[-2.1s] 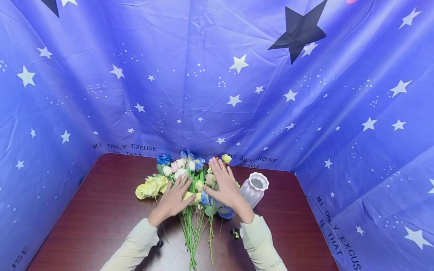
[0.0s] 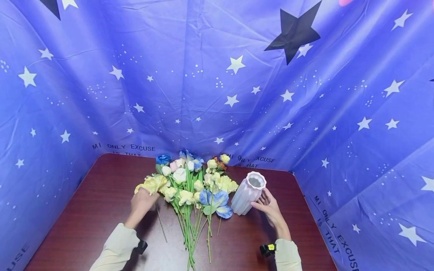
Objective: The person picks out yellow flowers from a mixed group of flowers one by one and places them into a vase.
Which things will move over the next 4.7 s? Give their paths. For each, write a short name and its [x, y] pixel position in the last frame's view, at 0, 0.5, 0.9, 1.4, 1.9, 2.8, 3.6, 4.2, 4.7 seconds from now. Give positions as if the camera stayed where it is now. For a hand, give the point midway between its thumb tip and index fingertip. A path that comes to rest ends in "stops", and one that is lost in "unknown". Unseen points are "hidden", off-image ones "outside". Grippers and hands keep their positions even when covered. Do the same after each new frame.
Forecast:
yellow iris flower: [153, 185] [153, 185] [152, 186] [152, 186] [152, 185] [155, 178] [152, 170] [156, 158] [169, 144]
left hand: [158, 200] [161, 208] [162, 212] [160, 210] [162, 210] [160, 201] [160, 197] [159, 186] [171, 172]

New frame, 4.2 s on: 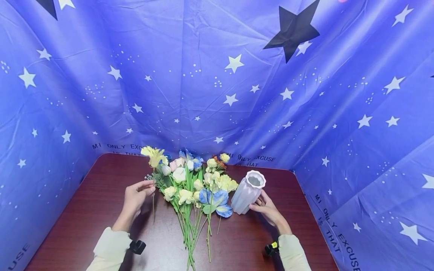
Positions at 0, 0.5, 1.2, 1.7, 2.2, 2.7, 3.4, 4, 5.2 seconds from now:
yellow iris flower: [155, 157] [168, 144] [196, 128] [215, 114] [217, 102] [230, 102] [255, 115] [268, 127] [272, 142]
left hand: [158, 185] [170, 171] [194, 154] [210, 142] [215, 134] [234, 134] [257, 144] [266, 152] [270, 166]

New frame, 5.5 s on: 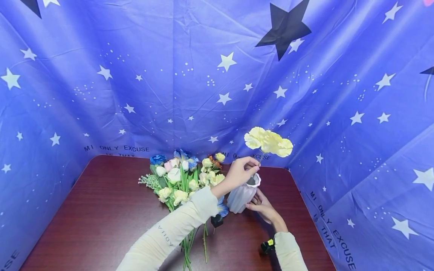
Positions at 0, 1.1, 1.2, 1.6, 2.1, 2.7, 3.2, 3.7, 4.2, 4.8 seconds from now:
yellow iris flower: [268, 143] [269, 153] [270, 154] [275, 161] [281, 168] [278, 176] [271, 178] [270, 180] [269, 180] [259, 176]
left hand: [265, 167] [266, 175] [266, 176] [266, 180] [268, 181] [268, 181] [267, 181] [266, 181] [262, 175] [253, 161]

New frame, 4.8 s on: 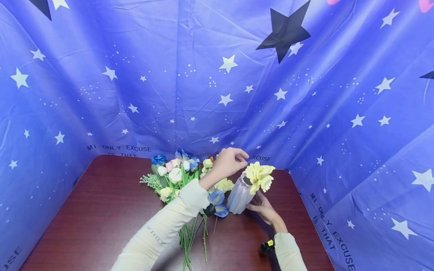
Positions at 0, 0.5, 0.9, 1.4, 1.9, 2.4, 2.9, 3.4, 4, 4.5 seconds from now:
left hand: [253, 161] [238, 160] [221, 162] [212, 175] [210, 189] [212, 198] [211, 202] [211, 203] [211, 202] [212, 197]

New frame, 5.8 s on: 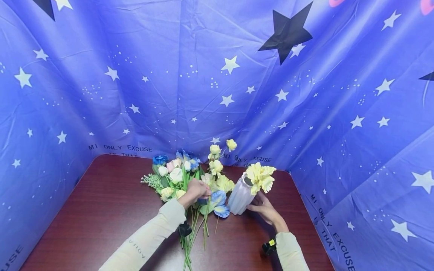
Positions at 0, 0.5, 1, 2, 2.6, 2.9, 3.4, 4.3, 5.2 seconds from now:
yellow rose stem with three blooms: [217, 161] [219, 157] [218, 150] [224, 145] [224, 126] [219, 116] [206, 112] [210, 119] [232, 127]
left hand: [216, 192] [218, 187] [218, 182] [221, 179] [229, 164] [232, 154] [233, 145] [239, 146] [247, 155]

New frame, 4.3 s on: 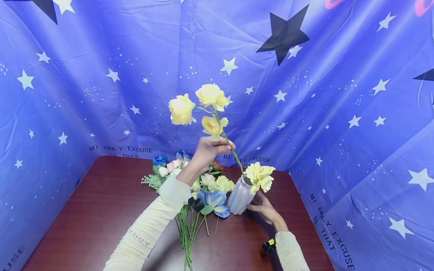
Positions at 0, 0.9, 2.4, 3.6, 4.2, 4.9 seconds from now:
yellow rose stem with three blooms: [210, 119] [232, 127] [252, 140] [254, 145] [259, 149] [262, 149]
left hand: [238, 146] [246, 154] [252, 168] [251, 171] [251, 171] [246, 170]

